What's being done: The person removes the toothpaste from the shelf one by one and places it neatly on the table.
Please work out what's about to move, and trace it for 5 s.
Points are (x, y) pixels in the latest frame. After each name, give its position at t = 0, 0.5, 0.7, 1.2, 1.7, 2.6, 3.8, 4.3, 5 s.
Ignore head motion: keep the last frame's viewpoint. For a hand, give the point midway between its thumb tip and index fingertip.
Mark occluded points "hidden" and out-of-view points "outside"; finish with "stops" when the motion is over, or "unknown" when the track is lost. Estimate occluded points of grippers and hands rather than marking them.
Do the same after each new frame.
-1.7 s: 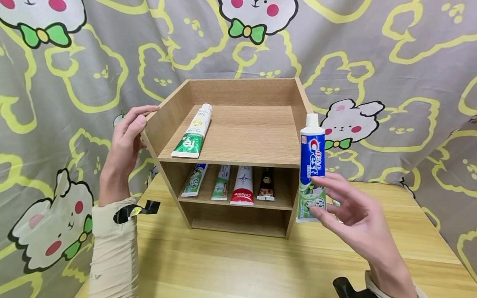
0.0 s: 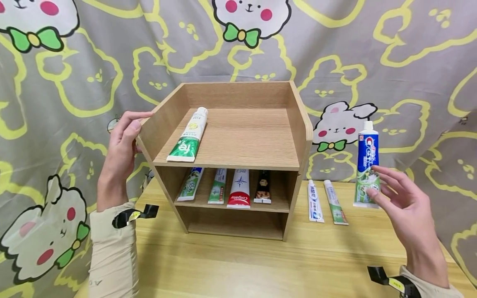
blue and green Crest toothpaste tube: (367, 165) (371, 167) (372, 168) (374, 176) (370, 183) (360, 199) (356, 200) (357, 200) (364, 205)
right hand: (375, 180) (377, 180) (379, 181) (378, 185) (376, 191) (363, 203) (365, 208) (366, 208) (367, 198)

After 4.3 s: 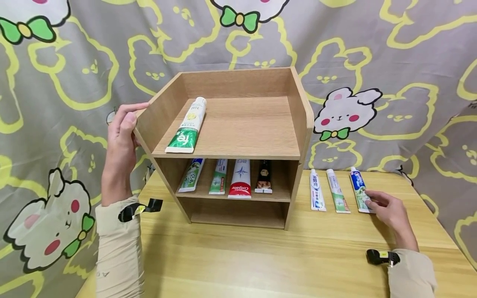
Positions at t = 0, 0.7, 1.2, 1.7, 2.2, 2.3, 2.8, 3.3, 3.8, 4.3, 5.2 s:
right hand: (369, 198) (370, 188) (367, 178) (362, 173) (344, 184) (338, 190) (293, 204) (238, 182) (202, 144) (174, 128) (181, 135)

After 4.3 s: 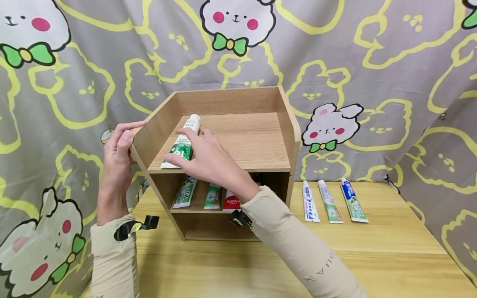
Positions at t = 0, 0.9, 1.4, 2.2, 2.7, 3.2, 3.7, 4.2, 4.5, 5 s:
white and green fe toothpaste tube: (183, 142) (189, 137) (194, 139) (206, 129) (211, 128) (221, 140) (231, 152) (250, 161) (263, 167) (287, 175)
right hand: (170, 142) (177, 149) (188, 137) (202, 135) (209, 140) (221, 154) (233, 168) (250, 180) (265, 187) (292, 197)

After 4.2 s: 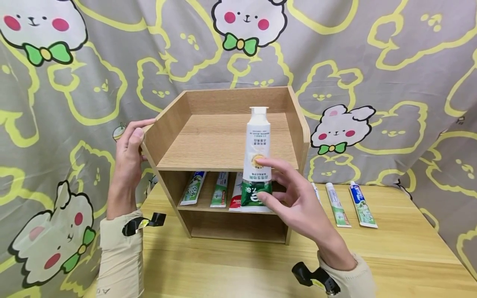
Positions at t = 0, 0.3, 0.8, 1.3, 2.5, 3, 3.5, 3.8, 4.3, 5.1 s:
white and green fe toothpaste tube: (258, 161) (271, 166) (296, 176) (325, 171) (382, 163) (393, 167) (389, 174) (390, 177) (390, 183) (387, 194)
right hand: (258, 179) (273, 187) (301, 198) (329, 195) (390, 179) (401, 178) (396, 182) (397, 186) (399, 192) (395, 204)

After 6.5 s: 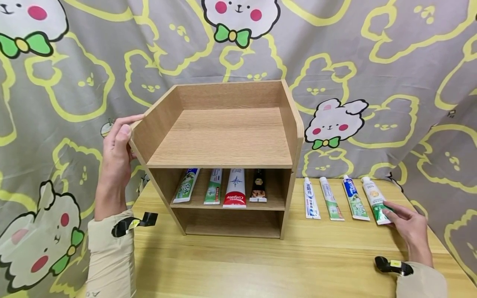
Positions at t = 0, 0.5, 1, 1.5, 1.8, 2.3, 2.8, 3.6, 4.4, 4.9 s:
right hand: (385, 206) (389, 208) (392, 208) (393, 205) (391, 201) (387, 190) (380, 180) (339, 184) (292, 200) (258, 200)

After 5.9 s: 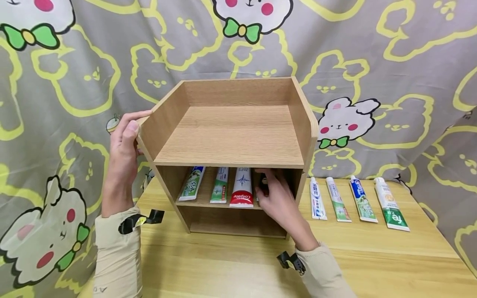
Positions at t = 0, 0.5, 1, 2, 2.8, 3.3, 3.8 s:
black toothpaste tube: (263, 184) (263, 184) (264, 185) (262, 190) (265, 204) (269, 214) (279, 222)
right hand: (257, 180) (257, 183) (260, 182) (261, 192) (264, 214) (270, 229) (281, 240)

